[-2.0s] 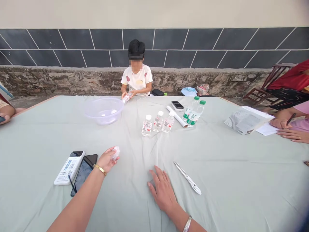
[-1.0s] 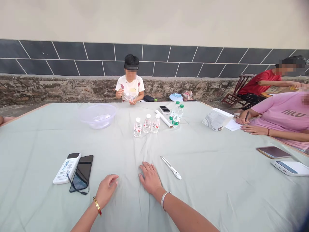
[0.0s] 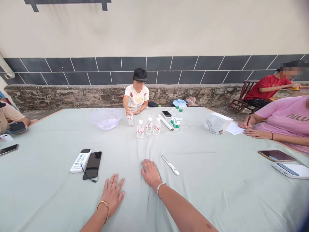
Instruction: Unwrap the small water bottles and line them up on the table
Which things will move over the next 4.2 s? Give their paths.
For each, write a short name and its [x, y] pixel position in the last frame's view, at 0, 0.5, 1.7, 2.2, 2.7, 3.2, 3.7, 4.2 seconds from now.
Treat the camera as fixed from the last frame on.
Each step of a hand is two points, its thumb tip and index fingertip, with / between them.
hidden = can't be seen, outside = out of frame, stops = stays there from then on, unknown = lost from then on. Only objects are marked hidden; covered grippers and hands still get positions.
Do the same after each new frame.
small red-label water bottle: [130, 119] [130, 119] [131, 118] [125, 137] [136, 168] [137, 169] [138, 170] [136, 168]
white utility knife: [170, 165] [170, 165] [170, 165] [170, 165] [170, 165] [165, 161] [151, 156] [153, 199]
clear plastic wrap: [130, 119] [130, 119] [130, 118] [124, 136] [136, 170] [138, 172] [139, 173] [137, 171]
right hand: [143, 169]/[142, 163] [143, 168]/[142, 163] [129, 123]/[135, 122] [125, 147]/[129, 143] [136, 169]/[141, 175] [159, 162]/[162, 161] [153, 158]/[152, 156] [159, 199]/[156, 200]

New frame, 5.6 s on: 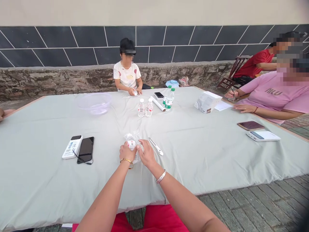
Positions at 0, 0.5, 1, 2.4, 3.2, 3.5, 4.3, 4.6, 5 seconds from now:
small red-label water bottle: [131, 146] [116, 152] [113, 151] [139, 138] [142, 133] stops
clear plastic wrap: [132, 146] [126, 148] [126, 151] [124, 149] [119, 166] [123, 165] [126, 166] [123, 165] [128, 162]
left hand: [135, 147]/[127, 143] [116, 147]/[109, 146] [107, 150]/[108, 156] [112, 158]/[109, 150] [92, 180]/[94, 179] [104, 174]/[103, 179] [121, 163]/[118, 167] [121, 158]/[121, 162] [130, 170]/[134, 167]
right hand: [139, 146]/[138, 141] [129, 159]/[129, 151] [135, 163]/[133, 155] [136, 145]/[142, 134] [139, 139]/[143, 130] [141, 149]/[139, 143] [128, 169]/[127, 165] [127, 162]/[126, 162] [131, 162]/[129, 157]

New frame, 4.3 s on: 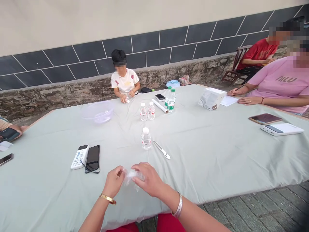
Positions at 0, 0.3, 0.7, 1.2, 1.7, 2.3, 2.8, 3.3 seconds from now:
small red-label water bottle: [146, 139] [146, 139] [146, 139] [146, 139] [146, 139] [136, 114] stops
clear plastic wrap: [131, 175] [129, 173] [133, 169] [134, 163] [126, 161] [121, 159] [112, 138] [100, 113]
left hand: [127, 171]/[124, 175] [126, 166]/[126, 170] [136, 178]/[140, 175] [135, 169]/[129, 160] [125, 160]/[123, 160] [120, 157]/[119, 159] [111, 135]/[111, 136] [99, 115]/[98, 115]
right hand: [134, 177]/[132, 173] [132, 170]/[132, 169] [136, 169]/[134, 164] [137, 160]/[138, 160] [144, 145]/[149, 139] [134, 120]/[139, 116] [134, 140]/[132, 136] [134, 140]/[132, 136]

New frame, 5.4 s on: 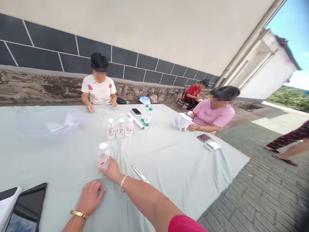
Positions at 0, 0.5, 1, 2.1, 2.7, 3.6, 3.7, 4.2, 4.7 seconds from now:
small red-label water bottle: [103, 158] [105, 175] [107, 195] [102, 195] [100, 196] [99, 197] [101, 196] [83, 201] [86, 217]
white utility knife: [141, 175] [141, 175] [137, 176] [111, 176] [140, 168] [139, 176] stops
clear plastic wrap: [103, 157] [106, 175] [109, 197] [104, 198] [101, 200] [102, 200] [105, 199] [102, 201] outside

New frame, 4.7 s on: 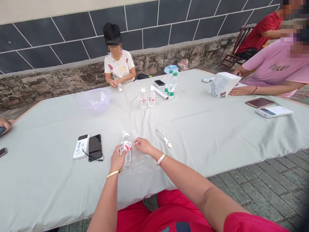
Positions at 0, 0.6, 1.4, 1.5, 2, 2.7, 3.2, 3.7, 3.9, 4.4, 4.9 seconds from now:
small red-label water bottle: [126, 150] [124, 147] [124, 147] [125, 147] [125, 146] [131, 140] [142, 115] [139, 114] stops
clear plastic wrap: [137, 157] [138, 147] [137, 145] [138, 145] [137, 145] [128, 149] [130, 148] [129, 152] [125, 154] [122, 146] [115, 151]
left hand: [126, 149]/[121, 144] [121, 149]/[121, 154] [119, 148]/[120, 152] [119, 148]/[119, 150] [117, 151]/[117, 151] [112, 153]/[112, 153] [114, 151]/[112, 155] [111, 158]/[110, 157] [121, 145]/[121, 142] [120, 135]/[120, 139] [119, 138]/[115, 141]
right hand: [135, 142]/[134, 141] [122, 148]/[128, 141] [125, 148]/[127, 143] [126, 148]/[127, 143] [120, 152]/[125, 137] [130, 145]/[131, 144] [138, 121]/[141, 114] [138, 121]/[143, 116] [127, 162]/[119, 147] [126, 133]/[125, 131] [142, 126]/[146, 121]

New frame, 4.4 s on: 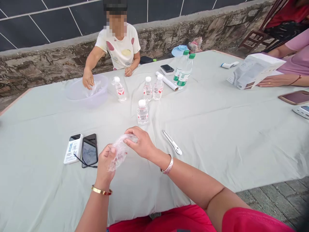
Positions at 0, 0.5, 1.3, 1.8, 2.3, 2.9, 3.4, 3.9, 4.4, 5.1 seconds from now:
small red-label water bottle: [120, 90] [120, 90] [120, 90] [120, 90] [123, 93] [137, 139] [141, 154] [138, 154] stops
small red-label water bottle: [142, 112] [142, 112] [138, 89] stops
white utility knife: [172, 142] [172, 142] [172, 142] [172, 142] [172, 142] [172, 142] [170, 137] [146, 132] [169, 176] [174, 137]
clear plastic wrap: [121, 150] [113, 153] [118, 144] [87, 94] [87, 94] [87, 94] [87, 94] hidden hidden hidden
clear plastic wrap: [120, 90] [120, 90] [120, 90] [120, 90] [123, 93] [136, 139] [143, 158] [139, 157] [139, 156] [138, 154]
left hand: [116, 145]/[117, 148] [115, 145]/[112, 146] [116, 132]/[114, 133] [94, 87]/[85, 89] [109, 142]/[109, 143] [124, 162]/[125, 159] [138, 150]/[136, 150] [135, 150]/[135, 151] unknown
right hand: [125, 141]/[123, 138] [145, 127]/[150, 119] [138, 101]/[145, 98] [131, 107]/[130, 102] [122, 103]/[126, 98] [135, 147]/[138, 141] [165, 142]/[167, 136] [150, 134]/[149, 136] [165, 172]/[175, 179] [153, 144]/[152, 137]

